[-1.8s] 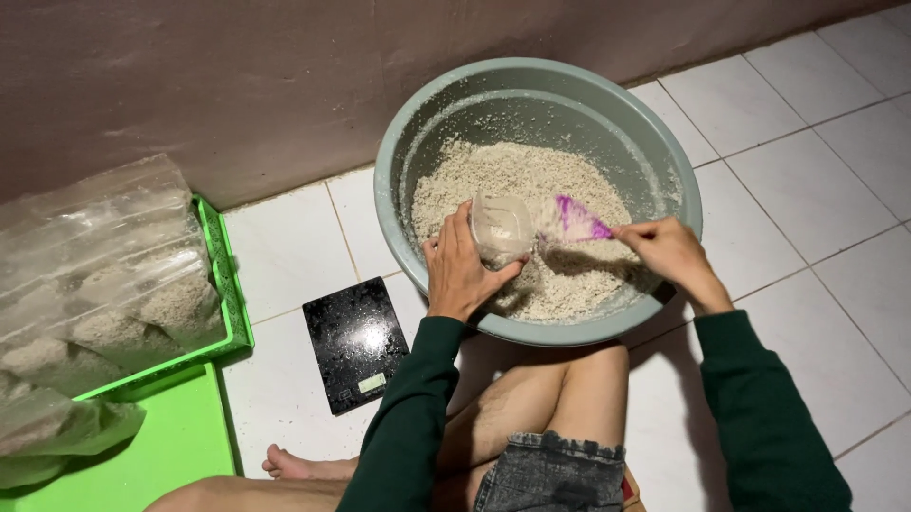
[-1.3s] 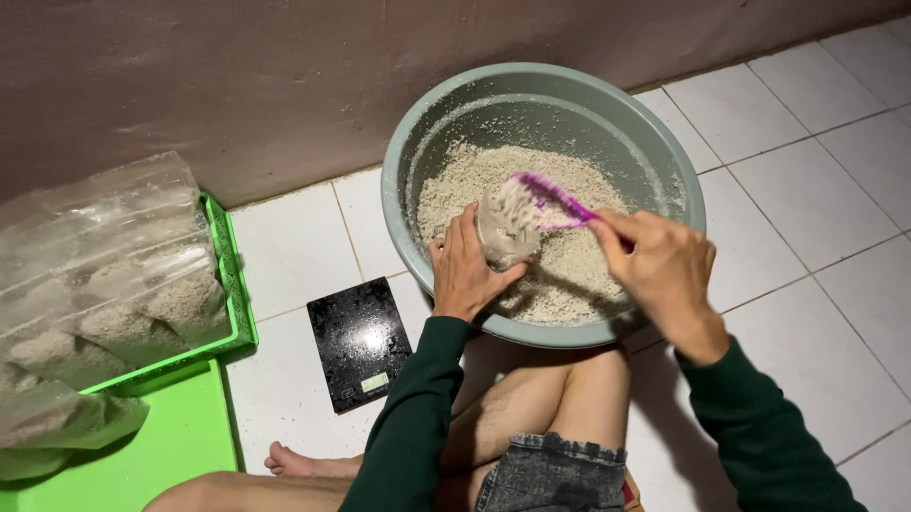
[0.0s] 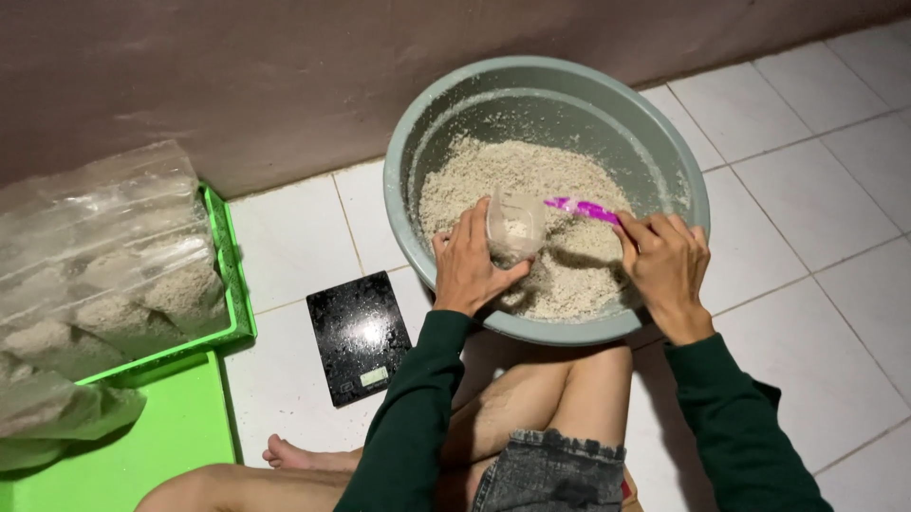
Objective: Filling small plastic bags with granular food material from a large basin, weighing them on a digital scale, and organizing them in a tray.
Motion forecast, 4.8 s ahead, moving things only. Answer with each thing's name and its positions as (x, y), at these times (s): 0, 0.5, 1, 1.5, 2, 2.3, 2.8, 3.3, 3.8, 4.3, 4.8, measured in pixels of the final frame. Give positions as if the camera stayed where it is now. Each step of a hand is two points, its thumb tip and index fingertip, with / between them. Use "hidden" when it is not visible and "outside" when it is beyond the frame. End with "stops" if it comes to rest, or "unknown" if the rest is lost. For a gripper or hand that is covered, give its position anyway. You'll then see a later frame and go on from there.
purple plastic scoop: (602, 215) (577, 203) (596, 204) (607, 248) stops
clear plastic zip bag: (514, 232) (512, 231) (514, 232) (501, 242) (487, 252) (476, 223) (346, 267) (319, 324) (344, 310) (372, 308) (372, 306)
left hand: (526, 264)/(487, 199) (525, 265)/(489, 201) (526, 266)/(487, 199) (476, 217)/(483, 201) (467, 224)/(459, 221) (446, 190)/(439, 191) (314, 249)/(306, 256) (300, 319)/(301, 322) (333, 333)/(321, 308) (340, 351)/(338, 317) (324, 352)/(328, 321)
right hand: (617, 224)/(621, 218) (595, 212)/(591, 206) (617, 218)/(616, 215) (520, 263)/(527, 245) (521, 247)/(521, 249) (522, 201)/(524, 204) (393, 221)/(399, 221) (357, 293)/(354, 297) (384, 298)/(378, 282) (398, 335)/(392, 312) (402, 322)/(391, 304)

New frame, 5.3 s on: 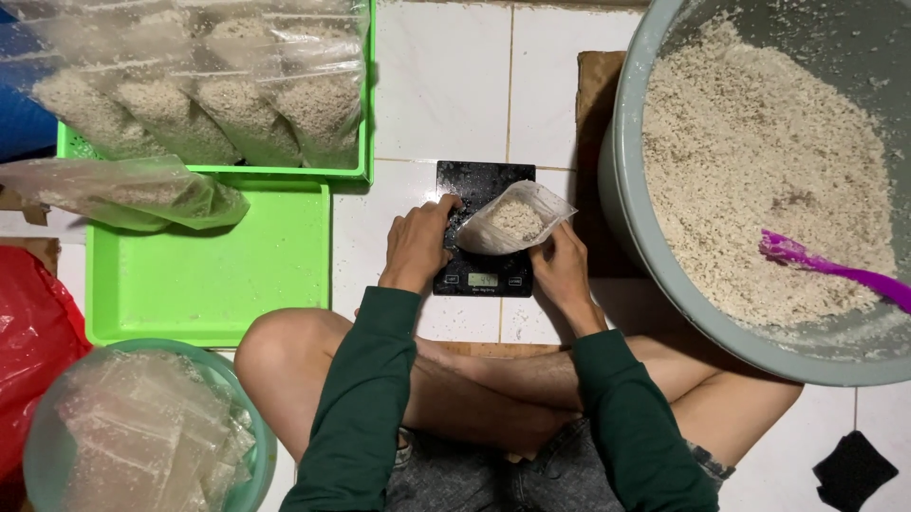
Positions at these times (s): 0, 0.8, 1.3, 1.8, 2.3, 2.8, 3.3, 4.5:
clear plastic zip bag: (512, 220) (512, 220) (505, 208) (496, 208) stops
left hand: (443, 258)/(455, 205) (502, 276)/(483, 151) (512, 259)/(506, 187) (500, 215)/(487, 198) (486, 211)/(483, 194) (491, 212)/(486, 204) (499, 210)/(493, 202) (485, 206)/(481, 197)
right hand: (534, 247)/(530, 219) (525, 264)/(565, 192) (503, 252)/(528, 175) (501, 216)/(525, 176) (506, 212)/(552, 139) (503, 215)/(571, 129) (506, 218)/(567, 142) (528, 212)/(571, 172)

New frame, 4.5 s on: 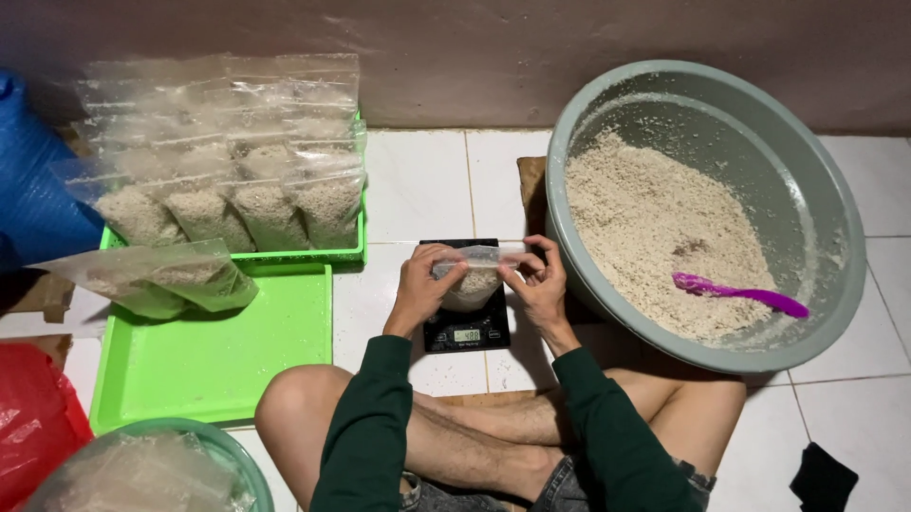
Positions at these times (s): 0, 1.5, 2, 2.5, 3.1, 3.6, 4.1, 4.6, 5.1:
right hand: (501, 269)/(529, 238) (499, 273)/(534, 248) (501, 274)/(536, 250) (499, 272)/(531, 247) (489, 272)/(520, 237) (478, 276)/(508, 245) (479, 273)/(508, 241) (476, 273)/(504, 237) (470, 276)/(501, 235)

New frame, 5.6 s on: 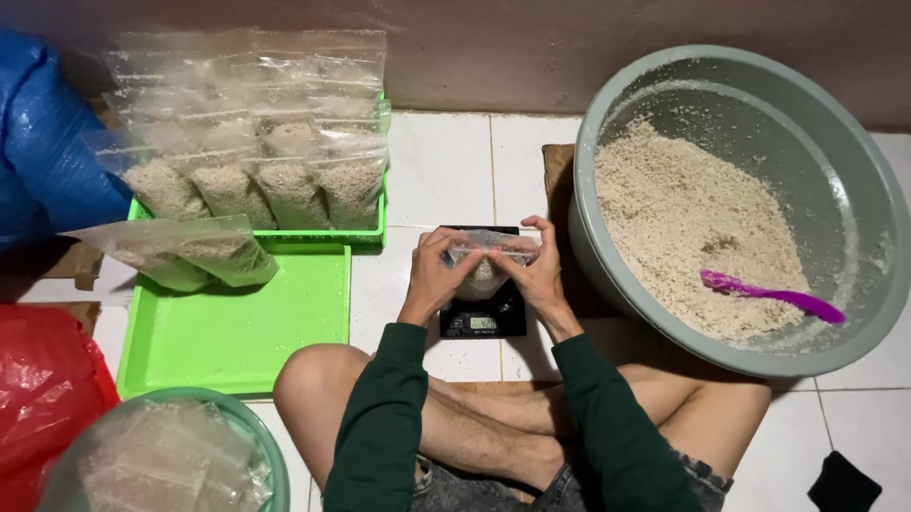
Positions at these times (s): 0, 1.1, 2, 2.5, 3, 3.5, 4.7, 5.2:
clear plastic zip bag: (483, 266) (477, 264) (476, 260) (481, 262) (481, 262) (483, 264) (405, 254) (238, 258)
left hand: (481, 255)/(475, 252) (479, 257)/(468, 254) (462, 253)/(451, 248) (463, 255)/(458, 249) (453, 245)/(448, 246) (483, 254)/(472, 252) (414, 290)/(365, 258) (286, 300)/(199, 272)
right hand: (488, 253)/(522, 220) (476, 259)/(507, 216) (480, 252)/(514, 211) (500, 255)/(530, 220) (510, 254)/(540, 221) (520, 256)/(553, 236) (398, 267)/(437, 241) (403, 311)/(409, 280)

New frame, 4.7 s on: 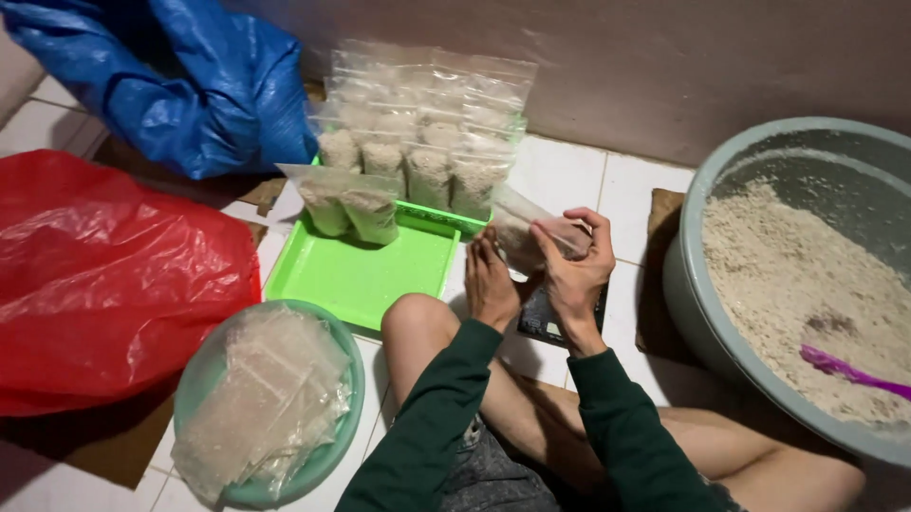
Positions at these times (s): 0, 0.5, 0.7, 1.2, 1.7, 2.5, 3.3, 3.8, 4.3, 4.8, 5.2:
clear plastic zip bag: (525, 232) (389, 209) (393, 231) (402, 212) (410, 219) stops
clear plastic zip bag: hidden hidden hidden hidden hidden (262, 354) (395, 222) (607, 304) (631, 307) (618, 316) (612, 329)
left hand: (519, 272)/(487, 232) (414, 252)/(361, 212) (420, 263)/(369, 237) (416, 244)/(375, 224) (393, 254)/(378, 229) (275, 384)/(205, 332) (422, 275)/(370, 161) (609, 354)/(621, 269) (587, 274)/(584, 240) (580, 276)/(587, 277) (572, 276)/(583, 283)
right hand: (526, 228)/(564, 213) (512, 277)/(522, 254) (506, 302)/(512, 285) (470, 311)/(475, 293) (515, 336)/(518, 314) (515, 344)/(521, 326) (533, 337)/(539, 314) (596, 350)/(632, 263) (602, 335)/(642, 267) (599, 341)/(649, 275) (606, 359)/(639, 289)

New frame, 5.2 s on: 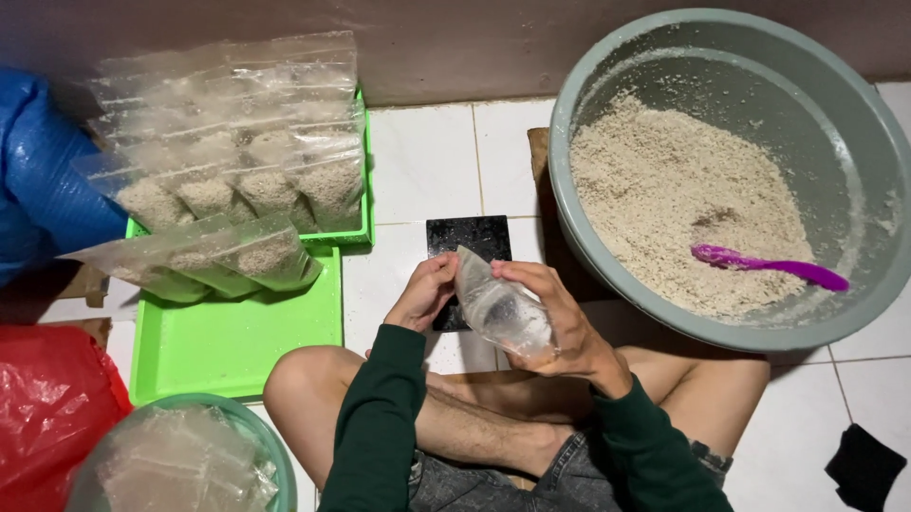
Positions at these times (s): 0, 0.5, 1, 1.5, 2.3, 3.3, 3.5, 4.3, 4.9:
purple plastic scoop: (767, 265) (767, 265) (767, 265) (767, 265) (767, 265) (767, 265) (767, 265) (743, 244) (787, 204)
clear plastic zip bag: (503, 304) (515, 272) (504, 283) (500, 292) (497, 278) (510, 272) (582, 261) (683, 213) (683, 211)
left hand: (455, 255)/(470, 257) (457, 254)/(472, 252) (463, 262)/(468, 269) (456, 261)/(469, 263) (458, 267)/(448, 224) (539, 326)/(519, 232) (629, 325)/(615, 203) (704, 268)/(688, 161) (703, 254)/(684, 159)
right hand: (495, 353)/(502, 271) (497, 315)/(532, 232) (488, 334)/(511, 247) (472, 339)/(499, 241) (481, 309)/(503, 226) (501, 323)/(513, 255) (542, 316)/(575, 215) (797, 234)/(791, 226) (824, 202)/(820, 212)

